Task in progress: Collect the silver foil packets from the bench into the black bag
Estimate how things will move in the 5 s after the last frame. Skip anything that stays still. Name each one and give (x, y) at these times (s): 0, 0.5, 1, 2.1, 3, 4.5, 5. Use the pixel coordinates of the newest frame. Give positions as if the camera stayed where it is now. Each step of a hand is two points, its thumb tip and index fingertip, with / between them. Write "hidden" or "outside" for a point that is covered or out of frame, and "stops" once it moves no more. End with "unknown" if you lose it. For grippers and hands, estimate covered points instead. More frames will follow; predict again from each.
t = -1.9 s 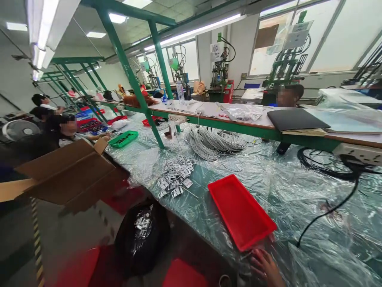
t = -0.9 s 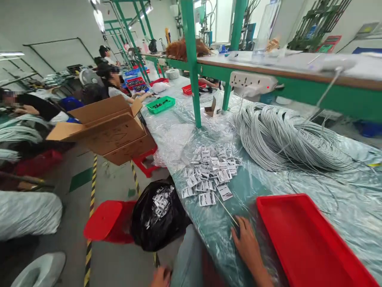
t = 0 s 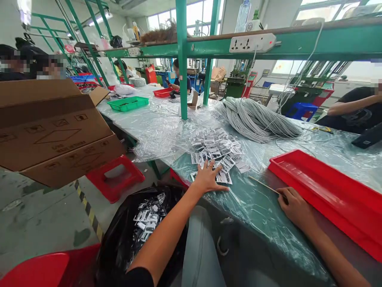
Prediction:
small bunch of silver foil packets: (215, 171) (215, 165) (192, 154) hidden hidden hidden hidden
silver foil packet: (223, 179) (223, 179) (223, 179) (197, 173) hidden hidden hidden
handful of silver foil packets: hidden hidden (211, 152) (211, 152) (218, 150) (155, 205) hidden
left hand: (228, 188)/(221, 165) (205, 171)/(217, 167) (180, 165)/(184, 155) (199, 179)/(199, 170) (228, 155)/(217, 143) (160, 213)/(158, 204) (157, 207)/(153, 202)

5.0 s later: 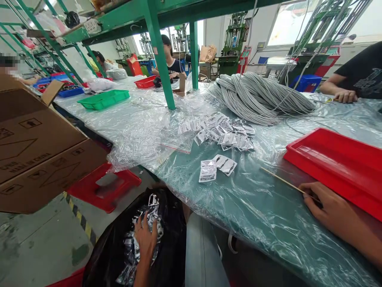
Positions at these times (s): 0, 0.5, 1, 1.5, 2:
few silver foil packets: (217, 167) (225, 163) (161, 230) (156, 276) hidden
left hand: (153, 220)/(148, 213) (238, 180)/(229, 156) (155, 238)/(157, 220) (154, 199)/(143, 187) (225, 143)/(226, 127)
right hand: (302, 196)/(300, 192) (303, 194)/(297, 191) (307, 198)/(301, 193) (302, 193)/(295, 191) (299, 190)/(292, 191)

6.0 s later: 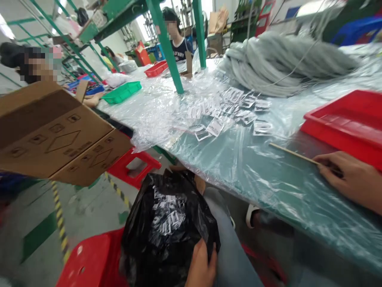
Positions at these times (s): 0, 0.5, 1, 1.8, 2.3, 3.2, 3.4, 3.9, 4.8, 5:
black plastic bag: (170, 230) (173, 214) (177, 197) stops
small bunch of silver foil packets: (212, 128) (212, 128) (212, 128) (162, 198) hidden hidden hidden hidden hidden hidden
large bunch of silver foil packets: (236, 104) (236, 104) (236, 104) (236, 104) (236, 104) (227, 106) (229, 112) (105, 214) hidden hidden
right hand: (318, 168)/(315, 163) (289, 154)/(286, 135) (234, 126)/(234, 118) (188, 182)/(180, 172) (176, 169)/(171, 154) (235, 118)/(233, 111) (236, 120)/(235, 116) (155, 210)/(147, 188) (182, 197)/(173, 196) (221, 124)/(215, 103)

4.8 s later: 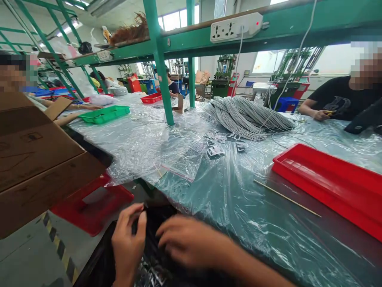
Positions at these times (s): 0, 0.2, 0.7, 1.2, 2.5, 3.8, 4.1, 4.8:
black plastic bag: (156, 255) (156, 255) (156, 255) (156, 255) (156, 255) (156, 255) (156, 255) outside
loose bunch of silver foil packets: (222, 146) (222, 146) (217, 136) (216, 133) (231, 138) (210, 165) outside (134, 281)
left hand: (144, 211)/(142, 205) (198, 157)/(192, 146) (195, 141)/(193, 139) (206, 129)/(209, 126) (222, 133)/(221, 130) (207, 166)/(194, 158) outside/(90, 272) outside
right hand: (170, 250)/(158, 251) (210, 159)/(205, 140) (228, 136)/(225, 132) (220, 140)/(222, 132) (247, 136)/(247, 135) (211, 161)/(206, 155) (104, 285)/(106, 257) (164, 217)/(156, 221)

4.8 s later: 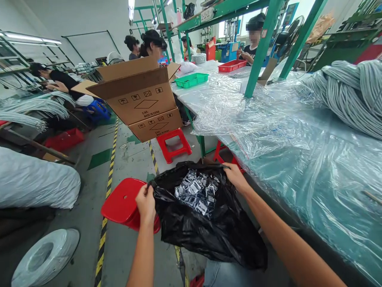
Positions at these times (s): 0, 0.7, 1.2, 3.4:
black plastic bag: (203, 214) (206, 199) (201, 190) hidden
thin wooden stick: (373, 197) (373, 197) (373, 197) outside
left hand: (151, 185)/(152, 183) (190, 164)/(188, 164) unknown
right hand: (223, 169)/(216, 169) (194, 158)/(187, 158) (196, 228)/(192, 213) outside

